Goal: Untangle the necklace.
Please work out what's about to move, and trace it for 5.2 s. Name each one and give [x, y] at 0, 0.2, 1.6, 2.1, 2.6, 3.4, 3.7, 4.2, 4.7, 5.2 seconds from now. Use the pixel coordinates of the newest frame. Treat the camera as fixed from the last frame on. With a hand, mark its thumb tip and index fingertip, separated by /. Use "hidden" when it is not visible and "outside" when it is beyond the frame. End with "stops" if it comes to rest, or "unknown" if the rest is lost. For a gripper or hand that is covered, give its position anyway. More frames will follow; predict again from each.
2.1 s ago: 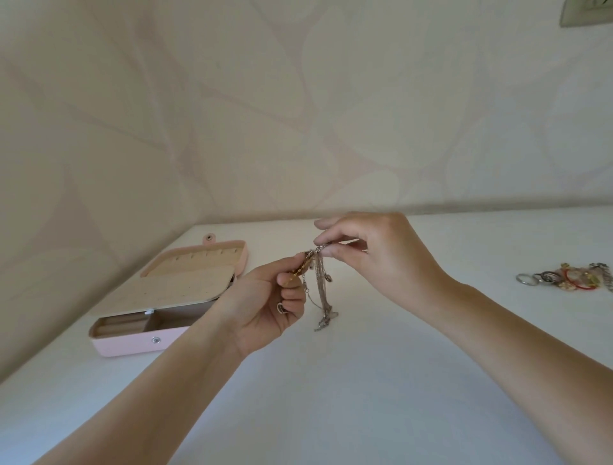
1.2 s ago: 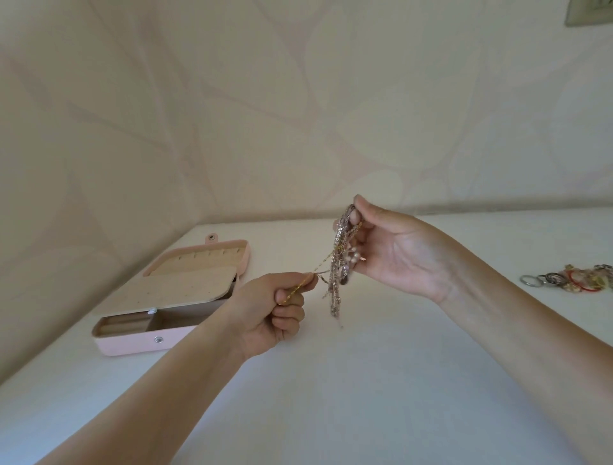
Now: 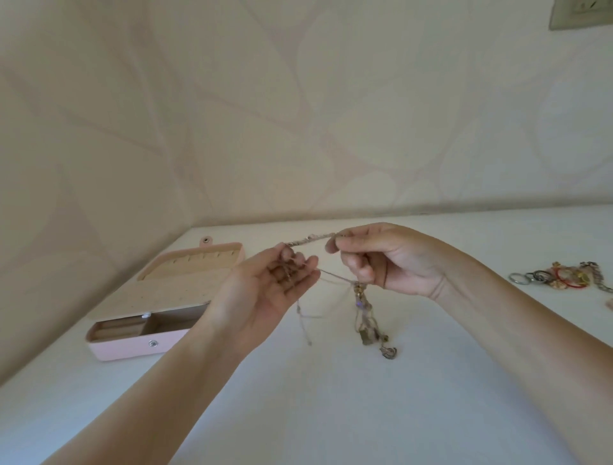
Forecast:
tangled bunch of necklaces: [356, 292] [321, 274] [352, 297] [369, 306] [382, 300] [377, 300] [351, 303] [348, 315] [347, 330] [341, 330]
left hand: [290, 246]/[292, 257] [278, 236]/[276, 248] [287, 270]/[298, 271] [287, 295]/[288, 305] [328, 304]/[346, 281] [351, 356]/[348, 297] [351, 359]/[358, 304] [327, 326]/[321, 297] [352, 329]/[315, 319] [349, 319]/[343, 313]
right hand: [335, 247]/[324, 255] [337, 235]/[331, 238] [371, 307]/[376, 318] [420, 305]/[422, 304] [412, 273]/[412, 279] [412, 292]/[413, 288] [351, 306]/[354, 304] [332, 276]/[336, 286] [312, 269]/[315, 282] [304, 268]/[309, 279]

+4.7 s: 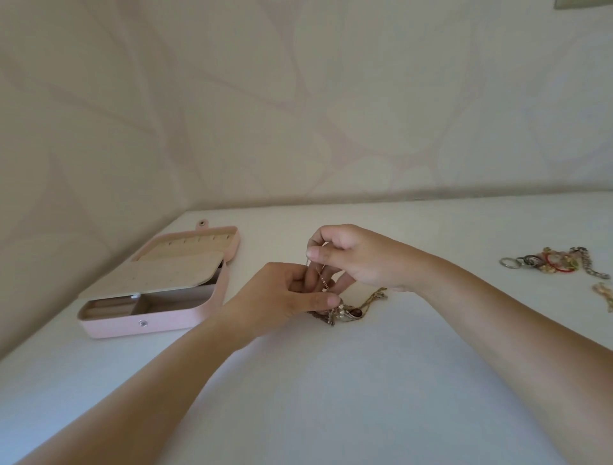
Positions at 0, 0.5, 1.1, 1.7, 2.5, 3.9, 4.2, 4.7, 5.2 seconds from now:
tangled bunch of necklaces: [339, 311] [333, 310] [326, 316] [318, 299] [321, 289] [309, 292] [301, 295] [302, 286] [301, 297]
left hand: [344, 309]/[308, 299] [341, 300]/[335, 295] [328, 296]/[325, 302] [315, 275]/[309, 289] [319, 272]/[324, 274] [312, 262]/[318, 278] [308, 256]/[319, 277] [289, 230]/[280, 259] [313, 274]/[305, 260]
right hand: [305, 251]/[308, 264] [298, 250]/[303, 260] [336, 313]/[334, 299] [323, 285]/[318, 285] [315, 269]/[316, 267] [341, 269]/[326, 278] [339, 254]/[331, 267] [345, 233]/[351, 247] [366, 214]/[375, 225]

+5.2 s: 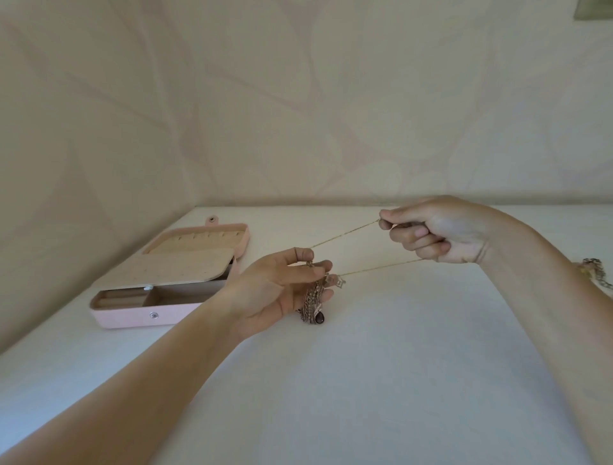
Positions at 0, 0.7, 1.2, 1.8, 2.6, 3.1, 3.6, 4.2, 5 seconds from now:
tangled bunch of necklaces: [312, 296] [320, 285] [303, 287] [304, 286] [316, 272] [316, 272] [318, 271] [319, 274] [315, 264]
left hand: [326, 273]/[318, 260] [328, 273]/[335, 272] [316, 271]/[313, 274] [320, 272]/[317, 276] [330, 273]/[319, 273] [328, 273]/[323, 272] [325, 275]/[318, 276] [327, 276]/[326, 276] [321, 252]/[321, 253]
right hand: [380, 216]/[389, 227] [386, 215]/[349, 194] [385, 231]/[397, 246] [347, 263]/[347, 260] [322, 269]/[321, 271] [324, 269]/[326, 267] [322, 267]/[323, 272] [329, 272]/[329, 272] [332, 251]/[330, 254]

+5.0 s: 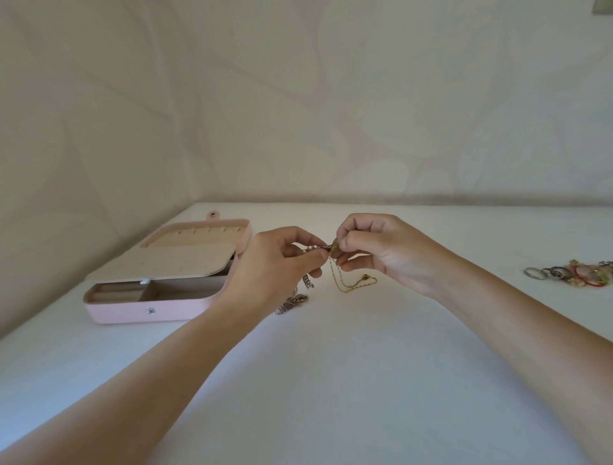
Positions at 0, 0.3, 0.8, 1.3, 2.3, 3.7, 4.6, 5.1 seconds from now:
tangled bunch of necklaces: [321, 261] [311, 255] [322, 267] [333, 273] [326, 274] [321, 272] stops
left hand: [327, 248]/[327, 249] [317, 250]/[319, 251] [337, 263]/[318, 269] [334, 274]/[333, 273] [324, 269]/[336, 279] [332, 255]/[322, 201] [323, 260]/[301, 196] [327, 255]/[304, 219]
right hand: [338, 248]/[337, 250] [324, 256]/[319, 250] [339, 257]/[327, 248] [342, 248]/[334, 250] [334, 255]/[330, 264] [335, 235]/[328, 244] [324, 256]/[322, 250] [332, 248]/[322, 253]

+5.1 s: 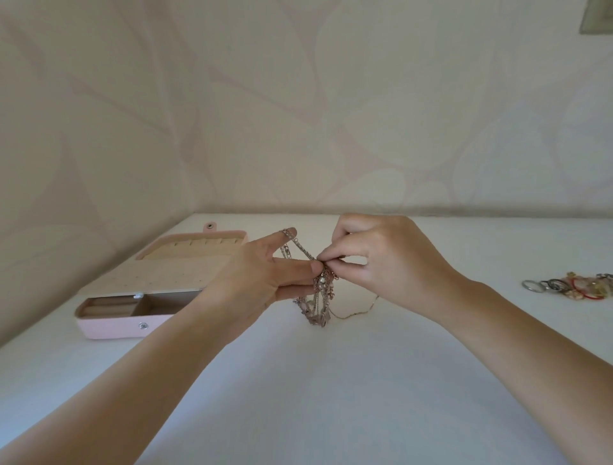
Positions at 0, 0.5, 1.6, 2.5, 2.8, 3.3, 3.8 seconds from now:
tangled bunch of necklaces: [319, 284] [320, 282] [317, 250] [318, 262] [321, 264] [320, 261] [321, 279]
left hand: [324, 269]/[300, 231] [319, 278]/[298, 225] [325, 260]/[303, 211] [326, 254]/[300, 215] [317, 250]/[310, 219] [316, 252]/[315, 228] [337, 254]/[324, 233]
right hand: [328, 262]/[319, 266] [327, 263]/[328, 273] [338, 230]/[336, 235] [324, 248]/[328, 237] [326, 249]/[319, 247] [328, 231]/[319, 227] [317, 236]/[309, 239]

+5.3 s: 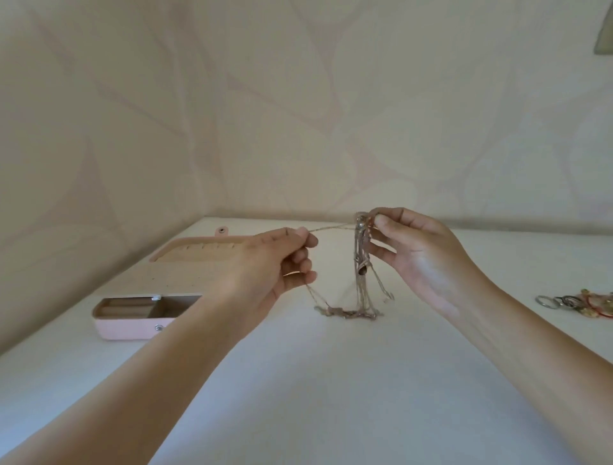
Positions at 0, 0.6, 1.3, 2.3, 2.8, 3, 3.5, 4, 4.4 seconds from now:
tangled bunch of necklaces: [361, 267] [354, 269] [354, 268] [398, 254] [395, 263] [391, 260] [407, 282] [378, 313] [373, 318]
left hand: [305, 232]/[315, 248] [281, 210]/[307, 195] [238, 213]/[259, 201] [289, 255]/[316, 274] [275, 242]/[307, 213] unknown
right hand: [373, 221]/[366, 218] [372, 229]/[369, 224] [369, 236]/[364, 232] [412, 206]/[407, 209] [411, 219]/[404, 232] [418, 206]/[411, 214] [381, 226]/[375, 231] [358, 265]/[348, 277] [354, 299]/[351, 272]

